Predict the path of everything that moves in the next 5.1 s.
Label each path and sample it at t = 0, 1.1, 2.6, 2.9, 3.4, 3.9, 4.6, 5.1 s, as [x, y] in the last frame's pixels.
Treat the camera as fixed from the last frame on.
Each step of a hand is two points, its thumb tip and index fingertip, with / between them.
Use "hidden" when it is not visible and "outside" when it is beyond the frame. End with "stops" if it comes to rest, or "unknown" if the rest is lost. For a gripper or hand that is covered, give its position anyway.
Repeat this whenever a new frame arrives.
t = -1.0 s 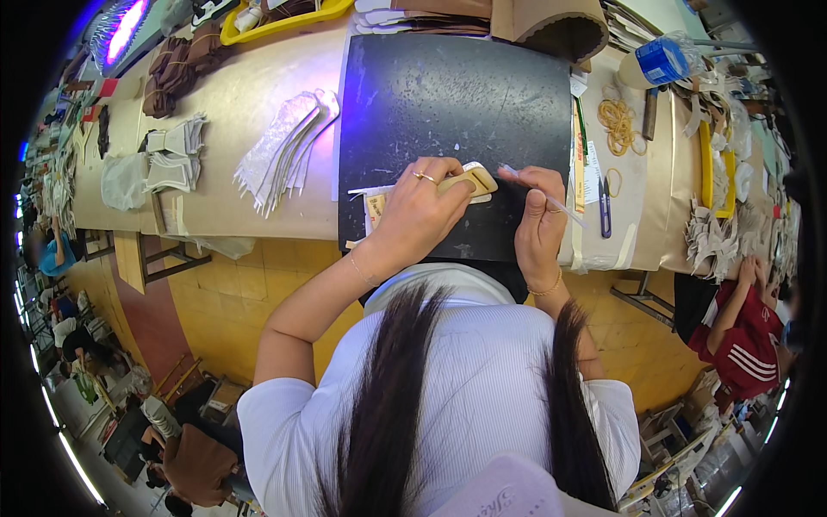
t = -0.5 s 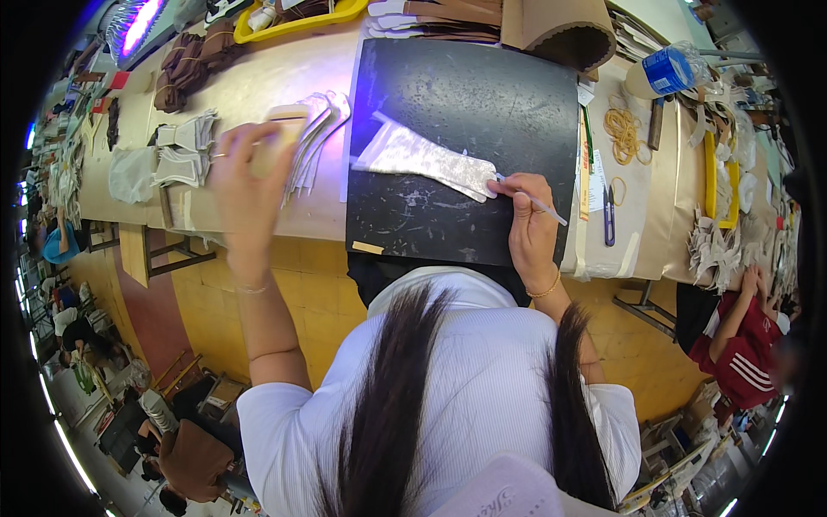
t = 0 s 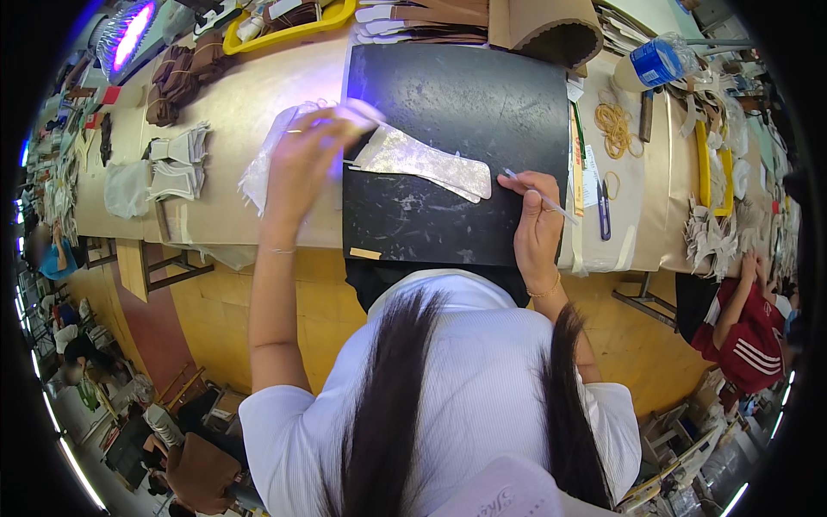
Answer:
tan slotted card template: [323, 132] [427, 198] [410, 184] [416, 181] [418, 183] [331, 154] [264, 141] [407, 188]
thin silver marking pen: [541, 196] [526, 187] [497, 231] [488, 227] [477, 230] [475, 230] [495, 224] [515, 210]
white flared fabric piece: [421, 159] [421, 159] [408, 186] [413, 182] [416, 185] [330, 161] [271, 153] [265, 161]
left hand: [345, 140]/[338, 127] [446, 212]/[450, 195] [436, 187]/[431, 161] [439, 183]/[431, 156] [441, 184]/[435, 156] [350, 163]/[335, 138] [282, 132]/[259, 113] [429, 201]/[425, 182]
right hand: [527, 187]/[513, 180] [510, 181]/[494, 172] [483, 229]/[476, 216] [467, 222]/[463, 212] [452, 224]/[457, 211] [448, 225]/[457, 211] [458, 220]/[477, 207] [475, 204]/[494, 188]

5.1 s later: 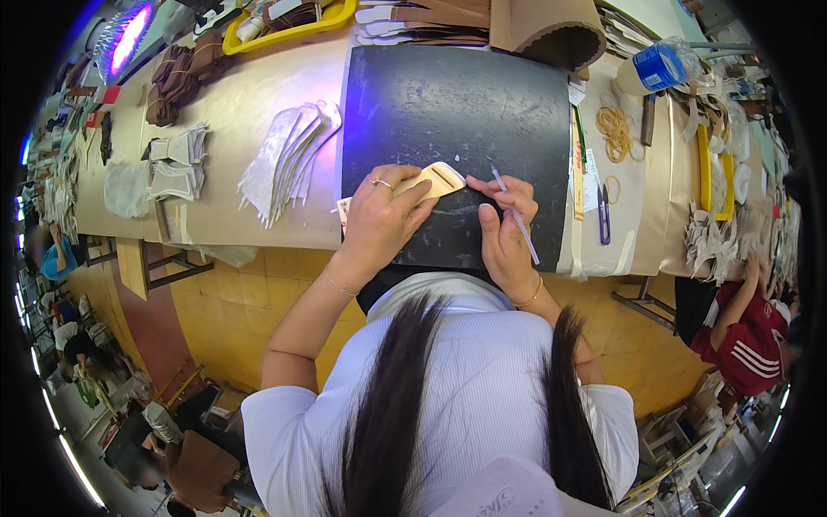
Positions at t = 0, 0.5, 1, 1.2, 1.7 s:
thin silver marking pen: [516, 215] [517, 215] [489, 201] [483, 197] [527, 195]
right hand: [475, 208]/[495, 191] [476, 208]/[494, 191] [466, 196]/[462, 188] [459, 191]/[456, 184] [504, 184]/[499, 181]

